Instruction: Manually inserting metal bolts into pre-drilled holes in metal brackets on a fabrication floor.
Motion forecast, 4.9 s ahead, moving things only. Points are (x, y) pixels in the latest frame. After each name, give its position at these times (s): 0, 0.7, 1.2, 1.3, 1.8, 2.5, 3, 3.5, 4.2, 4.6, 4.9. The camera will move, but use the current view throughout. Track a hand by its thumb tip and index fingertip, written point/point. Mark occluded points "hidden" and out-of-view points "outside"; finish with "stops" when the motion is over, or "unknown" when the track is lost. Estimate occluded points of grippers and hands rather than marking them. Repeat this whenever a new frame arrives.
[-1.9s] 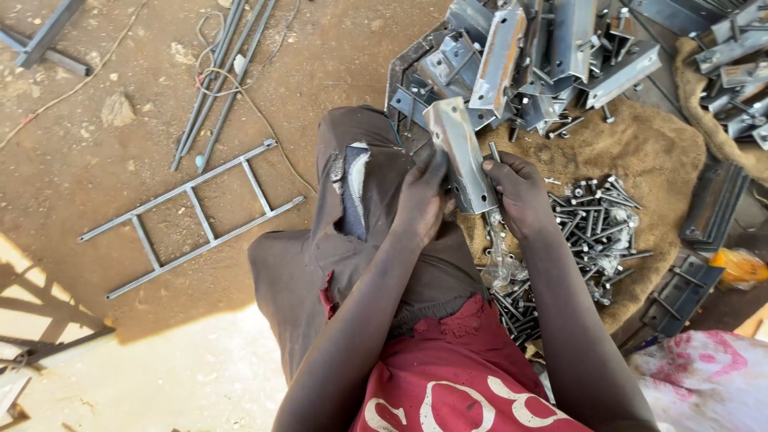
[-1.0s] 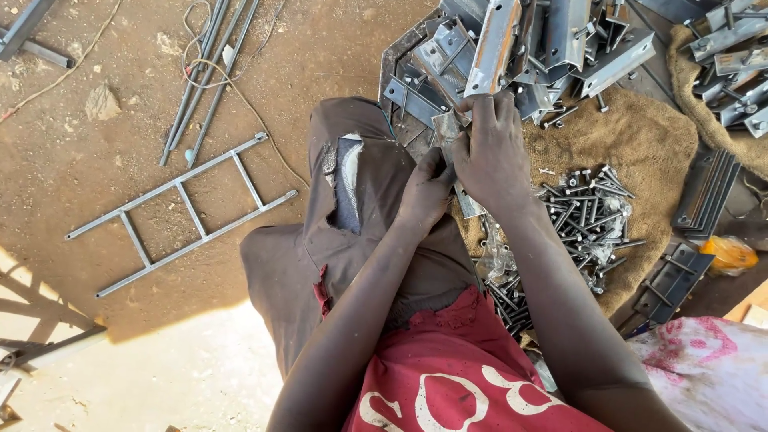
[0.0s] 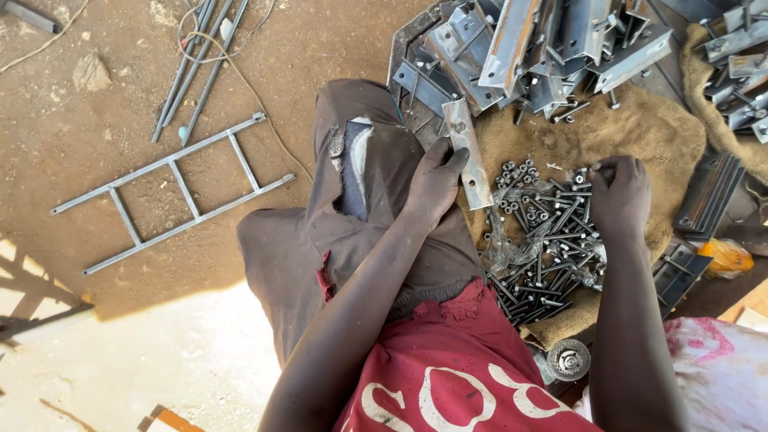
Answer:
steel angle bracket: (467, 154) (461, 141) (460, 142) (462, 141) (461, 142) (562, 28) (559, 7) outside stops
steel hex bolt: (596, 168) (503, 163) (506, 162) (492, 166) (470, 180) hidden hidden hidden hidden hidden hidden
left hand: (463, 156)/(469, 145) (460, 146)/(463, 146) (458, 145)/(460, 147) (456, 146)/(458, 148) (450, 146)/(455, 147) (454, 139)/(465, 139) (451, 143)/(458, 140) (483, 138)/(489, 138) (487, 149)/(491, 150) (481, 152)/(486, 156) (477, 159)/(482, 165)
right hand: (594, 171)/(605, 171) (524, 159)/(527, 154) (533, 160)/(532, 154) (509, 162)/(516, 155) (475, 184)/(495, 163) (569, 77)/(580, 53) (545, 53)/outside (644, 70)/(672, 46) (646, 19)/(684, 1) (638, 23)/(674, 17) (645, 27)/outside

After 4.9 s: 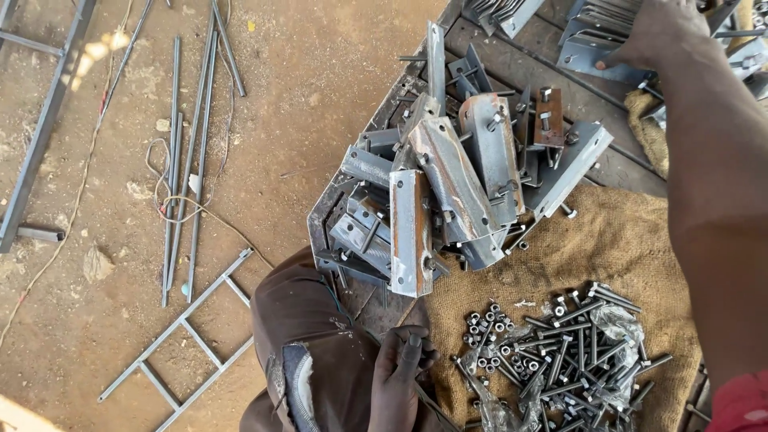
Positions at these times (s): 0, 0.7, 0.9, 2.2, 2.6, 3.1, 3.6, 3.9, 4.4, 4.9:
stack of nested angle brackets: (604, 38) (618, 45) (607, 48) hidden outside outside outside stops
steel angle bracket: hidden hidden hidden hidden hidden (655, 218) (661, 201) (663, 208) outside (415, 335)
left hand: (414, 339)/(425, 335) (419, 336)/(430, 336) (418, 336)/(428, 334) (385, 324)/(401, 313) (379, 332)/(399, 316) (372, 342)/(387, 339) (364, 344)/(381, 339) (370, 337)/(387, 330) (381, 339)/(391, 331) (392, 333)/(404, 313)
right hand: (598, 71)/(647, 17) (595, 79)/(640, 28) (586, 78)/(648, 5) (659, 279)/(711, 206) (529, 351)/(561, 289) (626, 280)/(685, 232) (661, 226)/(708, 210) (658, 226)/(693, 206) outside (451, 355)/(438, 341)

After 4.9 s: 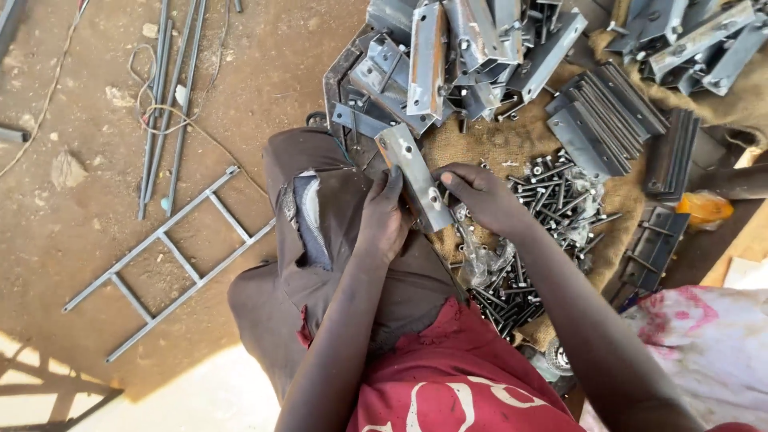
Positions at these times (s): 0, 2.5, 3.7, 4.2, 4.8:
steel angle bracket: (414, 176) (289, 199) (438, 162) (450, 170) (448, 172)
left hand: (397, 168)/(404, 163) (226, 232)/(263, 214) (410, 145)/(426, 163) (426, 147)/(438, 169) (423, 161)/(438, 158)
right hand: (447, 175)/(434, 176) (249, 203)/(233, 201) (559, 171)/(553, 160) (551, 182)/(552, 166) (533, 171)/(542, 165)

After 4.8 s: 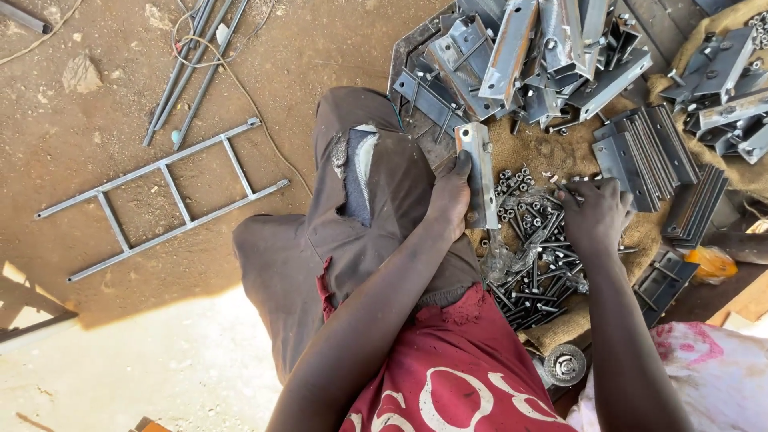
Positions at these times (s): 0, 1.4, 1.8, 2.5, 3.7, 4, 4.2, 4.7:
steel angle bracket: (478, 175) hidden (512, 166) (648, 18) (663, 40) stops
steel angle bracket: hidden hidden hidden hidden (607, 175) (602, 181) (608, 175) (481, 186)
rusty steel angle bracket: hidden hidden hidden hidden (626, 155) (624, 161) (635, 160) (617, 201)
left hand: (462, 156)/(474, 158) (480, 127)/(483, 121) (506, 144)/(504, 150) (488, 162)/(495, 166) (499, 178)/(505, 183) (497, 178)/(500, 186) (500, 179)/(504, 188) (486, 170)/(469, 165)

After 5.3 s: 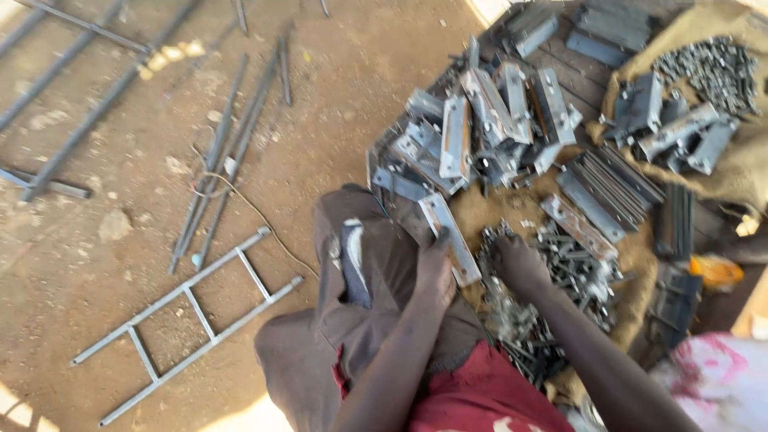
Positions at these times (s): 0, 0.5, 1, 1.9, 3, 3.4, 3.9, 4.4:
right hand: (494, 263)/(498, 253) (501, 243)/(498, 237) (485, 256)/(503, 248) (489, 262)/(502, 254) (495, 268)/(496, 256) (497, 269)/(495, 262) (500, 273)/(500, 263) (519, 242)/(514, 233)

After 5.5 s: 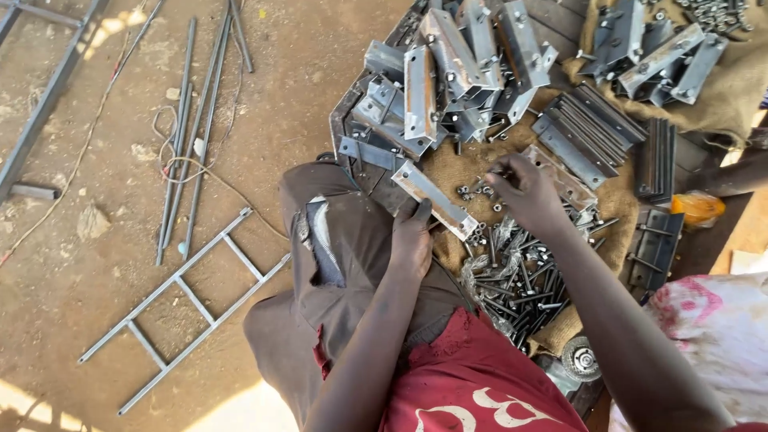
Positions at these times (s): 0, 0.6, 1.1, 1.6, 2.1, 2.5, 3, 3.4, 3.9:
steel angle bracket: (434, 200) (426, 210) (442, 220) (436, 212) (435, 215) (430, 214) stops
steel hex bolt: (494, 178) (438, 176) (411, 210) hidden hidden hidden hidden hidden hidden
steel hex bolt: hidden hidden hidden hidden hidden hidden (460, 227) (459, 180) (479, 172)
left hand: (429, 198)/(427, 193) (406, 196)/(419, 200) (422, 201)/(437, 208) (422, 191)/(427, 196) (436, 195)/(432, 200) (429, 195)/(424, 203) (411, 188)/(410, 194) (413, 193)/(417, 199) (416, 195)/(422, 197)
right hand: (493, 175)/(494, 170) (449, 174)/(444, 166) (445, 198)/(442, 177) (509, 193)/(510, 183) (517, 214)/(521, 206) (519, 215)/(516, 203) (459, 227)/(451, 217) (451, 190)/(447, 172) (468, 178)/(465, 171)

